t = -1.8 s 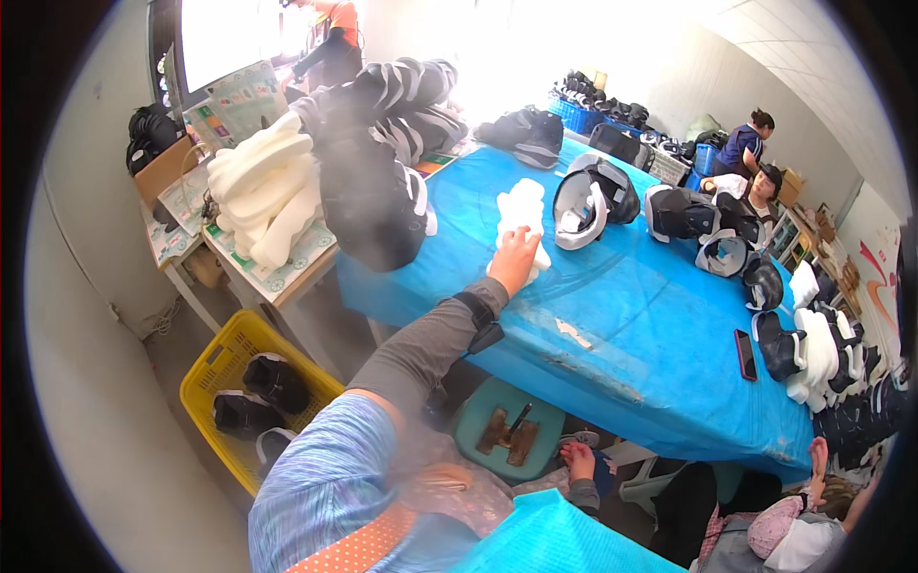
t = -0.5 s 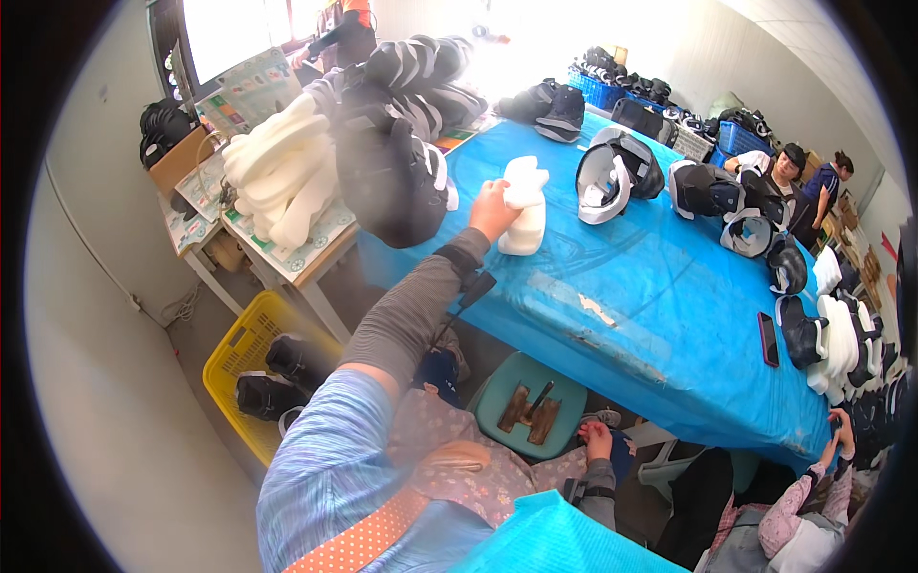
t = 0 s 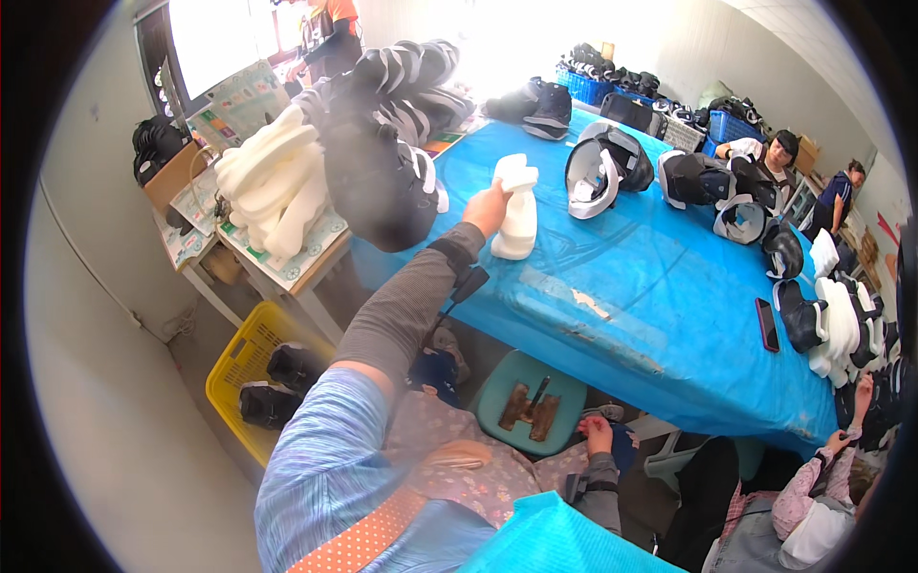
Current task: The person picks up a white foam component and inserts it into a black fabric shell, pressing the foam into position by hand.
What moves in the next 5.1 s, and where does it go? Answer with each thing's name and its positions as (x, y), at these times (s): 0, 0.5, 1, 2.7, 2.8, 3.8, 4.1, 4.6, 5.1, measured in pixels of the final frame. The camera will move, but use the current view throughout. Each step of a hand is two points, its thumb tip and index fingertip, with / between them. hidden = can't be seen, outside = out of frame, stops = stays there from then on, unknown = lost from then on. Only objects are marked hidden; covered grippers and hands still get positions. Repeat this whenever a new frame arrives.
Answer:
white foam collar pad: (515, 176) (518, 182) (504, 165) (548, 350) (549, 351) (550, 364) (581, 362) (598, 349) (645, 304)
left hand: (509, 194)/(500, 190) (516, 202)/(503, 191) (503, 167)/(496, 170) (489, 366)/(524, 301) (492, 374)/(528, 310) (501, 387)/(548, 333) (541, 400)/(561, 304) (580, 333)/(584, 302) (601, 231)/(590, 203)
right hand: (590, 417)/(587, 416) (586, 420)/(583, 419) (583, 418)/(581, 416) (539, 399)/(584, 340) (533, 399)/(577, 341) (524, 412)/(579, 337) (544, 388)/(598, 337) (619, 362)/(630, 342) (651, 314)/(670, 313)

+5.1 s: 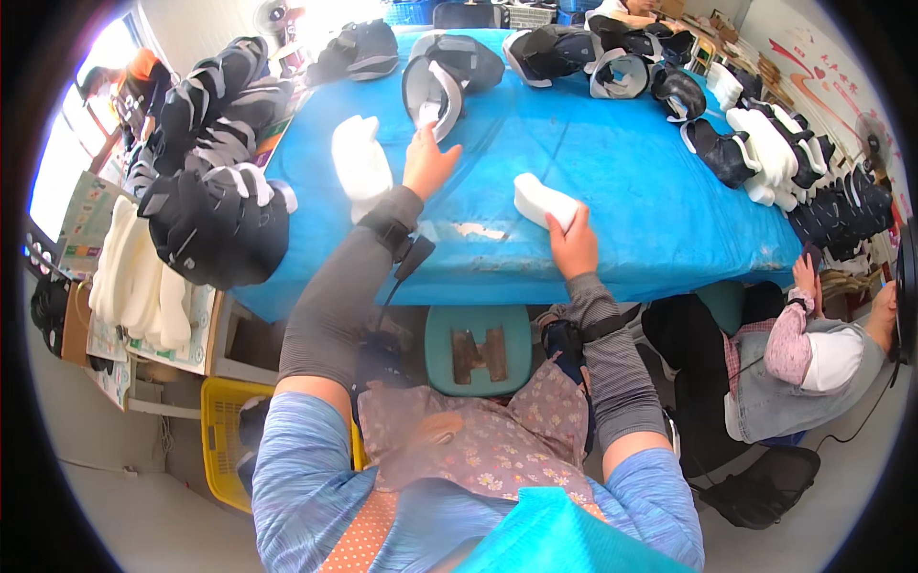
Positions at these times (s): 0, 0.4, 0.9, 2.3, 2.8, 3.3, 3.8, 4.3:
white foam collar pad: (546, 203) (537, 200) (594, 194) (626, 283) (589, 171) (383, 241) (486, 224) (456, 236)
black fabric shoe upper: (446, 83) (450, 77) (537, 144) (509, 244) (440, 258) (448, 279) (445, 280) (429, 275)
left hand: (466, 147)/(443, 123) (437, 124)/(427, 122) (454, 165)/(447, 154) (468, 165)/(480, 159) (417, 233)/(388, 212) (423, 252)/(418, 232) (421, 252)/(403, 220) (426, 259)/(409, 224)
right hand: (557, 213)/(578, 202) (545, 213)/(567, 201) (598, 205)/(614, 205) (641, 302)/(622, 274) (620, 180)/(602, 164) (404, 235)/(420, 195) (513, 233)/(525, 196) (480, 249)/(487, 215)

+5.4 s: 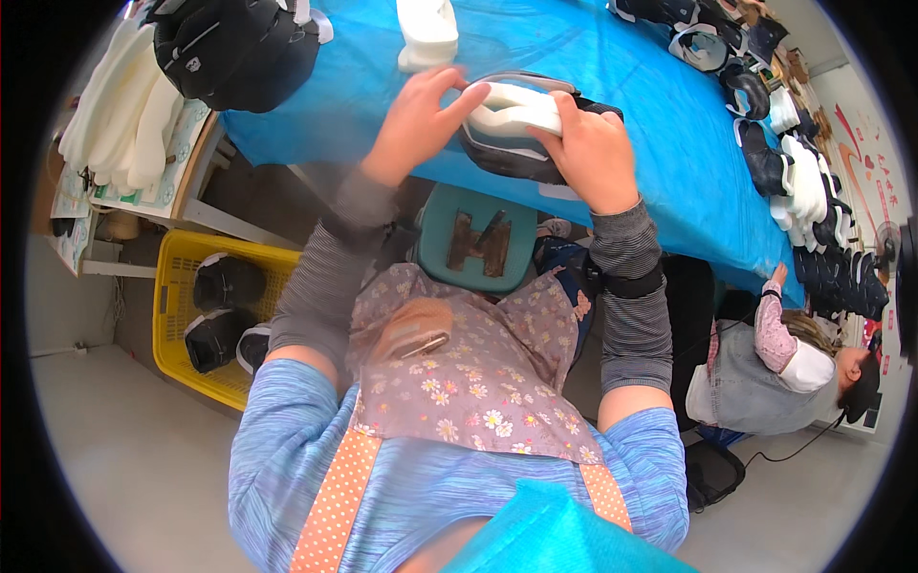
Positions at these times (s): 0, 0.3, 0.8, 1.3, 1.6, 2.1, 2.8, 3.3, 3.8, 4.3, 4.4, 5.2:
white foam collar pad: (515, 112) (515, 111) (521, 108) (520, 109) (522, 105) (527, 106) (527, 100) (516, 78) stops
left hand: (482, 90)/(468, 82) (509, 97)/(484, 77) (501, 79)/(495, 65) (525, 87)/(533, 74) (524, 86)/(534, 68) (542, 90)/(569, 75) (555, 82)/(562, 65) (465, 104)/(505, 74) (459, 111)/(499, 85) (488, 129)/(510, 93) (486, 130)/(504, 96) (482, 115)/(489, 96)
right hand: (536, 128)/(558, 100) (532, 130)/(554, 103) (531, 127)/(562, 112) (527, 121)/(561, 110) (527, 119)/(560, 111) (529, 120)/(559, 113) (535, 122)/(551, 110) (531, 97)/(540, 93) (518, 108)/(537, 104) (527, 116)/(527, 111) stops

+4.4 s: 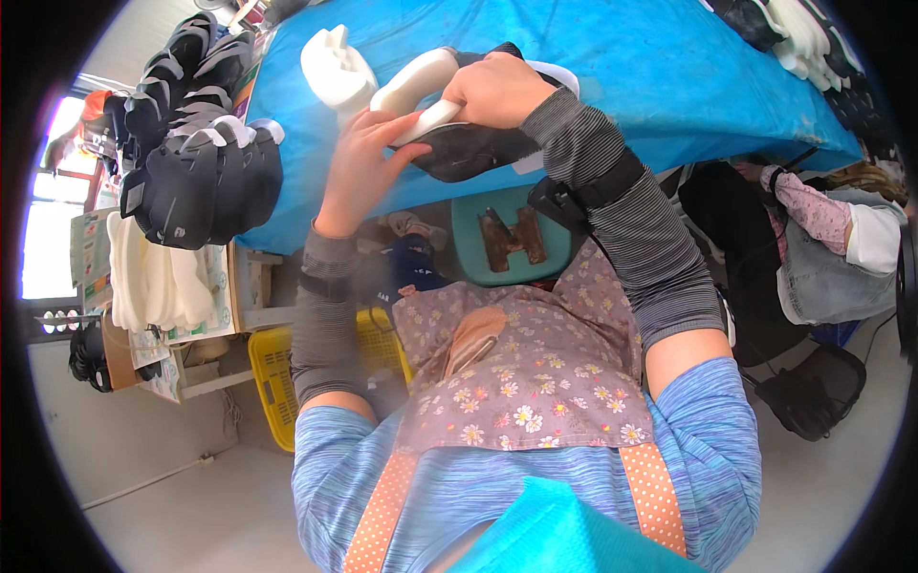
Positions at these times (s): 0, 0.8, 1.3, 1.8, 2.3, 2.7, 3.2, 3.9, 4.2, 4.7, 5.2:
white foam collar pad: (417, 95) (414, 91) (414, 89) (412, 93) (415, 93) (418, 99) (426, 111) (405, 177) (405, 198) (364, 130) (374, 175)
black fabric shoe upper: (480, 130) (479, 129) (483, 127) (482, 131) (487, 130) (494, 130) (506, 112) (474, 118) (473, 129) (486, 66) (411, 117)
left hand: (422, 150)/(416, 112) (412, 140)/(408, 119) (436, 132)/(426, 97) (439, 137)/(428, 122) (455, 144)/(446, 129) (462, 158)/(458, 140) (471, 172)/(474, 141) (448, 211)/(444, 188) (443, 217)/(442, 200) (453, 254)/(381, 215) (467, 191)/(372, 146)
right hand: (455, 113)/(455, 108) (452, 114)/(455, 106) (459, 112)/(452, 106) (458, 115)/(454, 115) (462, 123)/(458, 120) (462, 107)/(460, 96) (551, 61)/(554, 50) (572, 80)/(544, 83) (557, 94)/(539, 94) (604, 95)/(570, 78) (490, 198)/(493, 209)

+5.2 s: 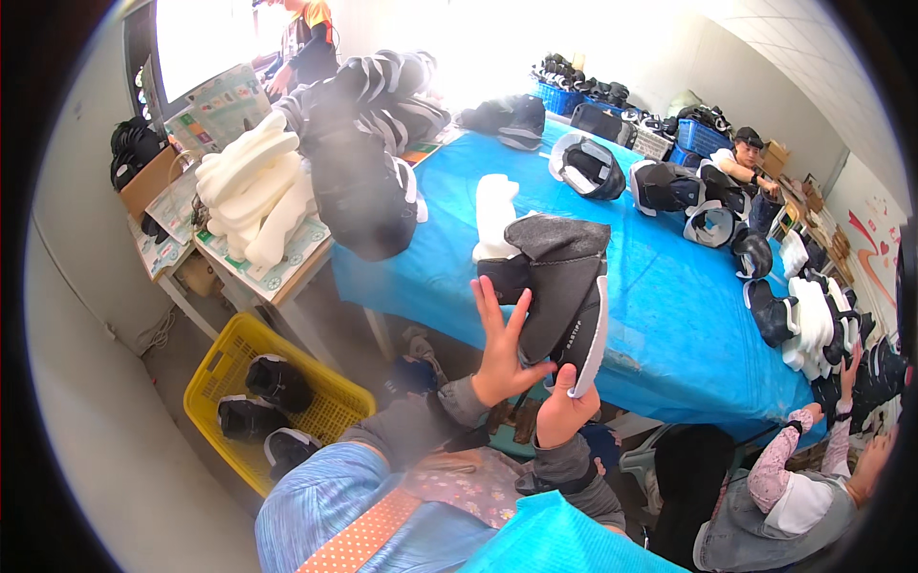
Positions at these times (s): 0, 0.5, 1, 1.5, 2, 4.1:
white foam collar pad: (512, 308) (506, 346) (499, 392) (492, 447) (545, 404) (508, 353)
black fabric shoe upper: (556, 294) (563, 332) (566, 356) (548, 401) (574, 367) (537, 365)
left hand: (552, 354)/(530, 293) (456, 303)/(470, 294) (339, 305)/(372, 315) (484, 340)/(487, 355) (422, 303)/(435, 314) (469, 391)/(471, 408)
right hand: (565, 365)/(557, 373) (631, 385)/(625, 365) (694, 428)/(684, 391) (658, 438)/(656, 416) (692, 401)/(687, 378) (575, 409)/(580, 396)

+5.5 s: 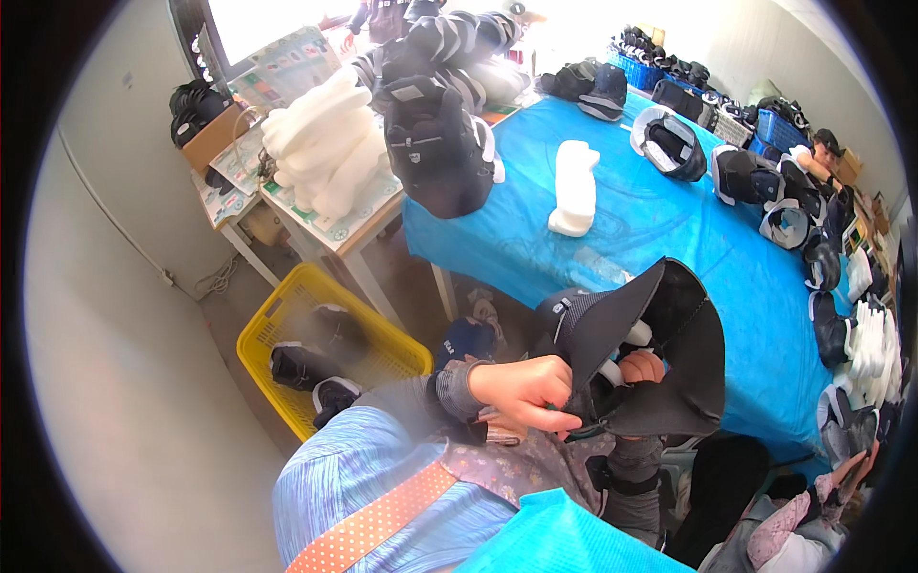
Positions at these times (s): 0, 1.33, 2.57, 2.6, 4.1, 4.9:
white foam collar pad: (625, 351) (590, 348) hidden hidden hidden hidden
black fabric shoe upper: (631, 355) (595, 358) (595, 357) (597, 357) (585, 361) (580, 362)
left hand: (571, 428)/(536, 411) (565, 373)/(579, 368) (566, 372)/(586, 360) (566, 373)/(587, 362) (590, 332)/(584, 331) (594, 330)/(588, 330)
right hand: (607, 383)/(620, 361) (592, 385)/(594, 355) (574, 376)/(595, 358) (573, 377)/(597, 359) (596, 339)/(598, 356) (593, 338)/(600, 360)

